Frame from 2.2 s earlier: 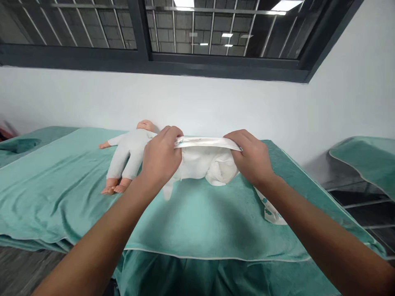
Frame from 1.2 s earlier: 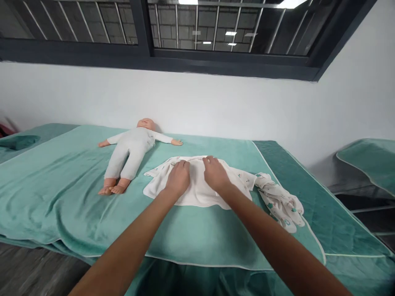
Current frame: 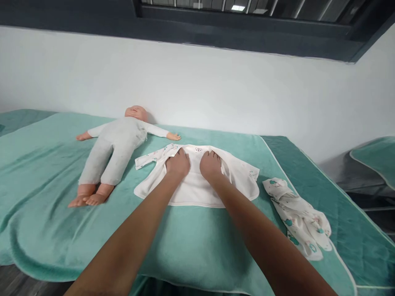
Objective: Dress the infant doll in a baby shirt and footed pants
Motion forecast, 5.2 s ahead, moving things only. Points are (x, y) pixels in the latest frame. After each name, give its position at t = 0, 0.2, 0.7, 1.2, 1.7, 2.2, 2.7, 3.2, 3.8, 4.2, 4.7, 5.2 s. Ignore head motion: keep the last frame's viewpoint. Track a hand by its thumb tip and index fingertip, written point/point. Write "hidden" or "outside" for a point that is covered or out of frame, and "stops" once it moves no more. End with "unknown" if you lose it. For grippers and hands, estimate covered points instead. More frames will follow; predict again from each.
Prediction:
white printed baby shirt: (196, 177) (197, 176) (196, 176) (196, 176) (196, 175) (200, 180) (198, 175) (197, 176) (206, 174) (201, 178) (198, 179) (198, 177)
left hand: (188, 154)/(182, 151) (187, 153)/(182, 147) (188, 154)/(182, 152) (191, 165)/(186, 156) (192, 178)/(189, 168) (171, 193)/(171, 195) (159, 166)/(155, 154) (152, 165)/(153, 159) (163, 174)/(157, 177) (179, 194)/(181, 188) (142, 180)/(137, 176) (168, 191)/(171, 191)
right hand: (206, 160)/(209, 151) (207, 154)/(214, 146) (204, 156)/(203, 149) (198, 158)/(206, 151) (200, 175)/(204, 164) (227, 195)/(231, 203) (250, 165)/(254, 164) (253, 160)/(252, 155) (184, 159)/(175, 155) (201, 158)/(191, 154) (183, 150)/(181, 141) (183, 162)/(188, 153)

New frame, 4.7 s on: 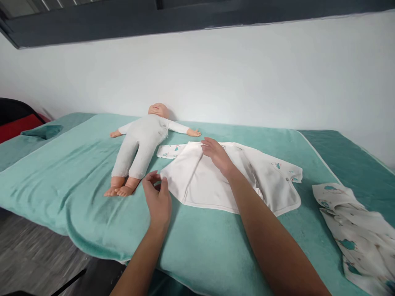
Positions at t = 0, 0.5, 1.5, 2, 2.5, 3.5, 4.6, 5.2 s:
white printed baby shirt: (219, 179) (219, 178) (219, 178) (219, 178) (219, 178) (219, 178) (197, 179) (196, 178)
infant doll: (145, 137) (145, 137) (145, 137) (145, 137) (152, 135) (222, 168) (233, 176) (233, 177)
left hand: (163, 177)/(158, 173) (189, 190)/(192, 191) (165, 190)/(169, 188) (131, 140)/(132, 138) (139, 126)/(148, 135) unknown
right hand: (203, 148)/(202, 138) (203, 161)/(208, 151) (220, 189)/(228, 174) (168, 119)/(177, 114) unknown

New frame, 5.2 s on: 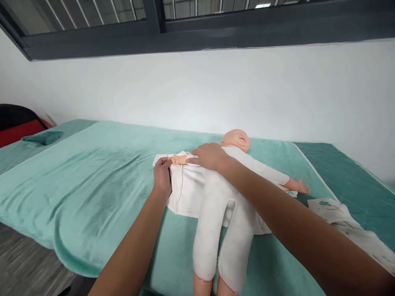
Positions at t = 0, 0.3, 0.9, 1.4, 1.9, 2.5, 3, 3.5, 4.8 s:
white printed baby shirt: (191, 189) (191, 190) (191, 187) (190, 193) (244, 206) (246, 208) (206, 177) (206, 177) (249, 195)
infant doll: (228, 189) (228, 190) (226, 183) (225, 181) (214, 177) (217, 181) (216, 181) (216, 181) (212, 183)
left hand: (174, 159)/(170, 161) (176, 159)/(176, 162) (181, 160)/(179, 159) (196, 157)/(195, 159) (202, 143)/(201, 145) (213, 158)/(217, 162) (175, 168)/(178, 154) (167, 167)/(175, 155) (254, 159)/(261, 159)
right hand: (187, 159)/(198, 161) (190, 160)/(200, 162) (245, 149)/(242, 150) (248, 161)/(250, 157) (233, 166)/(232, 155) (235, 164)/(237, 154) (235, 164)/(237, 155) (235, 164)/(236, 156) (269, 167)/(271, 170)

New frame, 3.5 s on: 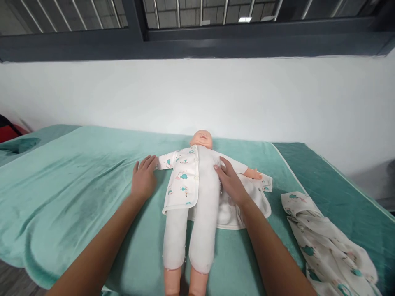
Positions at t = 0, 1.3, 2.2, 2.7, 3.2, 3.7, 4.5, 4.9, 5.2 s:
white printed baby shirt: (186, 178) (228, 193) (236, 188) (217, 171) (204, 169) (199, 171) (191, 176) (194, 178) (196, 178)
left hand: (153, 170)/(161, 158) (234, 159)/(240, 159) (231, 164)/(230, 160) (221, 154)/(227, 148) (204, 143)/(202, 144) (196, 144)/(199, 142) (172, 216)/(177, 193) (165, 208)/(170, 194) (162, 211)/(167, 197)
right hand: (215, 164)/(219, 157) (249, 166)/(250, 168) (262, 156)/(267, 166) (217, 178)/(216, 157) (201, 191)/(195, 188) (206, 192)/(202, 192) (208, 220)/(193, 205) (223, 215)/(223, 203) (228, 216)/(228, 208)

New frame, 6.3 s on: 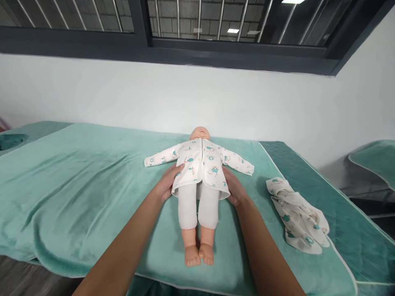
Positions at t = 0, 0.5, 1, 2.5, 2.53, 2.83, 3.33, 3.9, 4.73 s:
white printed baby shirt: (201, 164) (199, 163) (200, 161) (200, 160) (200, 160) (200, 159) (200, 159) (205, 171) (205, 171)
printed footed baby pants: (299, 214) (299, 214) (299, 214) (299, 214) (299, 214) (299, 214) (299, 214) (299, 214) (288, 202)
left hand: (186, 165)/(189, 162) (162, 157)/(170, 155) (146, 153)/(150, 146) (147, 149)/(148, 148) (147, 150)/(148, 148) (147, 152)/(146, 146) (168, 155)/(163, 148) (163, 159)/(155, 152) (181, 189)/(181, 177)
right hand: (216, 167)/(212, 162) (235, 162)/(226, 160) (251, 158)/(247, 151) (255, 157)/(251, 151) (255, 156)/(251, 151) (257, 158)/(260, 153) (239, 156)/(243, 151) (233, 163)/(240, 157) (288, 221)/(294, 222)

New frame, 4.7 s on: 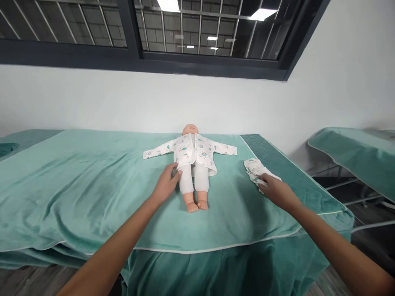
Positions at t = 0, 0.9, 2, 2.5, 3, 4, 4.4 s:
printed footed baby pants: (259, 173) (188, 165) (173, 177) (151, 161) (187, 143) (172, 176) (188, 186)
left hand: (180, 170)/(180, 163) (173, 138)/(178, 135) (169, 137)/(168, 139) unknown
right hand: (259, 183)/(262, 183) (189, 165)/(182, 137) (190, 150)/(193, 148) (177, 187)/(181, 187) (204, 113)/(204, 118) (178, 113)/(187, 123) (197, 127)/(193, 122)

